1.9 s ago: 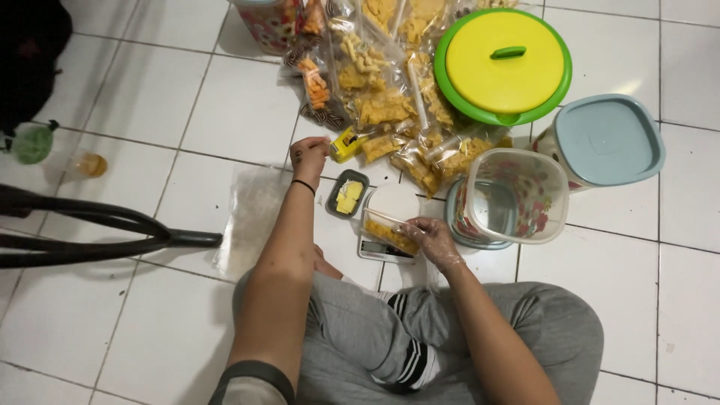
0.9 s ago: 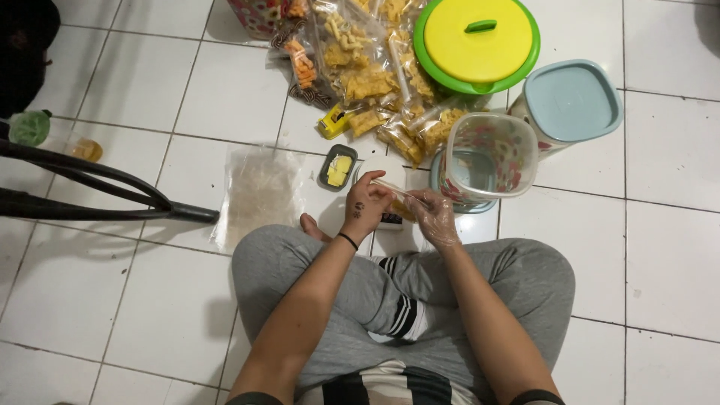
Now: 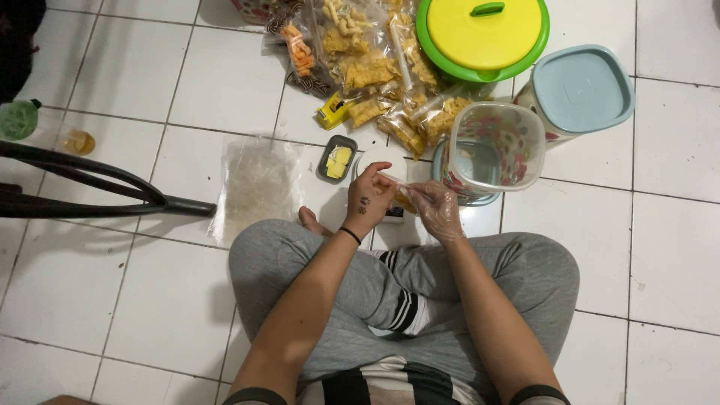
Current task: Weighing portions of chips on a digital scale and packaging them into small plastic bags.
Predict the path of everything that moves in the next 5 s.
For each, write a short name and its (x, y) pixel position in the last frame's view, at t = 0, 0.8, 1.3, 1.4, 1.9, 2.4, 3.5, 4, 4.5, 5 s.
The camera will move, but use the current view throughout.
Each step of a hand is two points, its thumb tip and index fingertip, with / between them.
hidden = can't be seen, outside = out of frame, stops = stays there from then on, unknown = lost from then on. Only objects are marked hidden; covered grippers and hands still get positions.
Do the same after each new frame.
small clear bag of chips: (402, 198) (405, 205) (397, 218) (397, 216) (400, 204) (401, 201) (385, 216) (368, 188) (404, 32) (404, 26)
left hand: (394, 188)/(390, 169) (391, 196)/(398, 192) (391, 202)/(397, 201) (388, 201)/(396, 196) (381, 189)/(391, 184) (376, 186)/(386, 179) (374, 201)/(373, 203) (347, 168)/(352, 168) (339, 143)/(334, 125) (350, 145)/(344, 126)
right hand: (410, 193)/(409, 189) (411, 199)/(407, 195) (411, 205)/(406, 200) (413, 203)/(409, 199) (428, 197)/(416, 190) (440, 192)/(426, 186) (399, 210)/(398, 206) (397, 197)/(393, 193) (432, 21)/(436, 38) (399, 47)/(402, 42)

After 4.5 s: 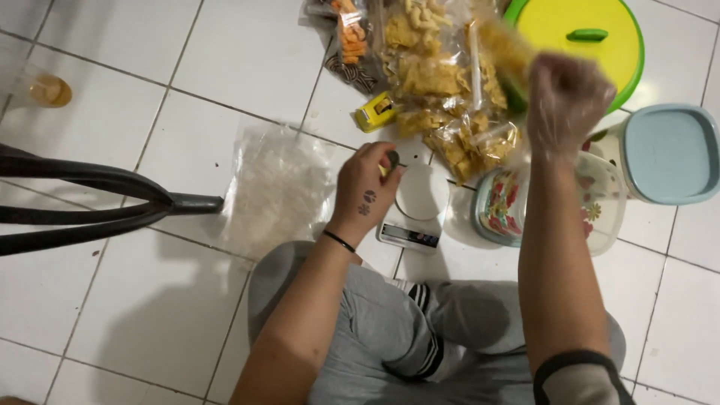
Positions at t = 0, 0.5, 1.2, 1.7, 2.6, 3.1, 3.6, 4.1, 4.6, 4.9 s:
small clear bag of chips: (504, 51) (479, 28) hidden hidden hidden hidden hidden hidden hidden hidden
clear floral plastic container: (551, 205) (551, 205) (558, 199) (553, 201) (518, 211) (518, 223) (531, 244) (532, 237) (566, 271) (527, 244)
light blue square lid: (498, 208) (498, 208) (498, 208) (498, 208) (519, 221) (696, 255) (534, 230) (539, 226) (576, 261) (534, 232)
left hand: (399, 172)/(396, 150) (408, 175)/(405, 151) (415, 189)/(410, 174) (511, 216)/(486, 201) (472, 221)/(464, 235) (480, 230)/(464, 242) (511, 213)/(501, 185) (525, 208)/(517, 173) (590, 198)/(601, 149) (532, 204)/(530, 164)
right hand: (546, 48)/(542, 68) (468, 52)/(470, 46) (603, 184)/(618, 165) (622, 219)/(620, 214) (561, 234)/(554, 235) outside (563, 261)/(601, 238) (570, 249)/(604, 221) (622, 221)/(700, 198) (534, 214)/(571, 184)

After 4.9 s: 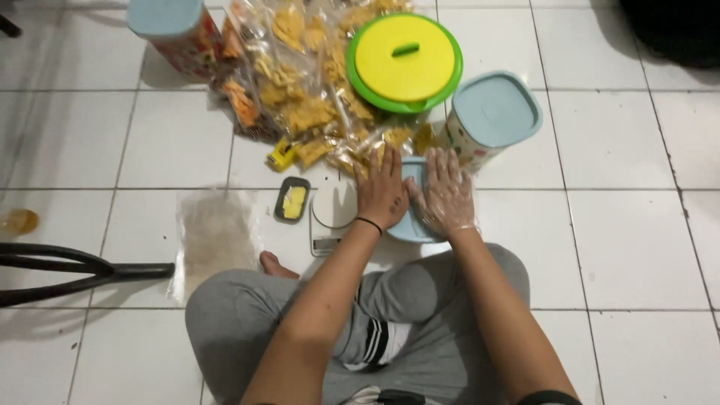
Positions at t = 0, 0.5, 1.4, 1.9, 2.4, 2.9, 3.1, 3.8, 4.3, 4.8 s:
clear floral plastic container: (414, 210) (416, 206) (421, 213) (544, 86) (510, 89) (502, 90) (510, 86) (523, 70) stops
light blue square lid: (415, 199) (417, 196) (422, 204) (554, 68) (526, 45) (526, 52) (536, 45) (553, 48) (573, 34) (573, 34)
left hand: (409, 178)/(396, 150) (411, 174)/(398, 147) (387, 173)/(386, 174) (480, 93)/(470, 107) (486, 64)/(483, 84) (461, 136)/(460, 121) (453, 125)/(441, 118) (384, 118)/(386, 121) (380, 96)/(366, 103) (362, 80)/(353, 86)
right hand: (408, 184)/(432, 154) (413, 192)/(440, 153) (454, 183)/(456, 178) (633, 31)/(627, 23) (550, 54)/(564, 36) (584, 56)/(600, 34) (545, 102)/(582, 98) (490, 111)/(543, 101) (432, 102)/(431, 106) (429, 109)/(441, 96)

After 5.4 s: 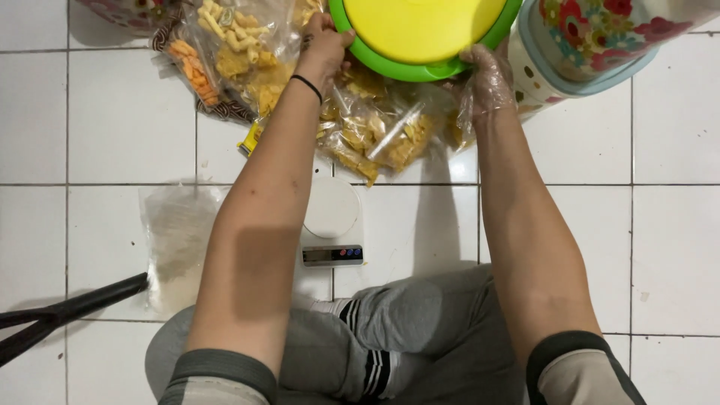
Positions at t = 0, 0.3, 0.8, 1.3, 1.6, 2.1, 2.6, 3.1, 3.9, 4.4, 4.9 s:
clear floral plastic container: (596, 30) (596, 30) (596, 30) (596, 30) (596, 30) (596, 30) outside outside outside stops
polka-dot container with blue lid: (546, 81) (546, 81) (546, 81) (546, 81) (546, 81) (546, 81) (516, 33) (472, 12) (476, 69) stops
green bowl of chips: (424, 23) (406, 21) (453, 194) (440, 282) (440, 290) (423, 234) (426, 222) (426, 223) (423, 272) (428, 275) (434, 247)
round yellow lid with green handle: (425, 11) (407, 8) (455, 179) (439, 269) (441, 277) (426, 225) (429, 218) (430, 219) (427, 235) (432, 242) (604, 255)
left hand: (350, 32)/(343, 27) (320, 25)/(314, 17) (372, 202)/(360, 191) (367, 256)/(363, 238) (360, 256)/(363, 233) (357, 240)/(357, 218) (364, 240)/(363, 213) (368, 236)/(367, 211) (357, 235)/(350, 197) (360, 243)/(352, 199) (348, 224)/(350, 187)
right hand: (462, 59)/(493, 14) (454, 56)/outside (535, 198)/(542, 159) (508, 282)/(519, 272) (503, 280)/(515, 293) (584, 136)/(695, 75) (534, 51)/outside (467, 40)/outside (459, 173)/(465, 153) (440, 199)/(444, 190) (630, 198)/(645, 190)

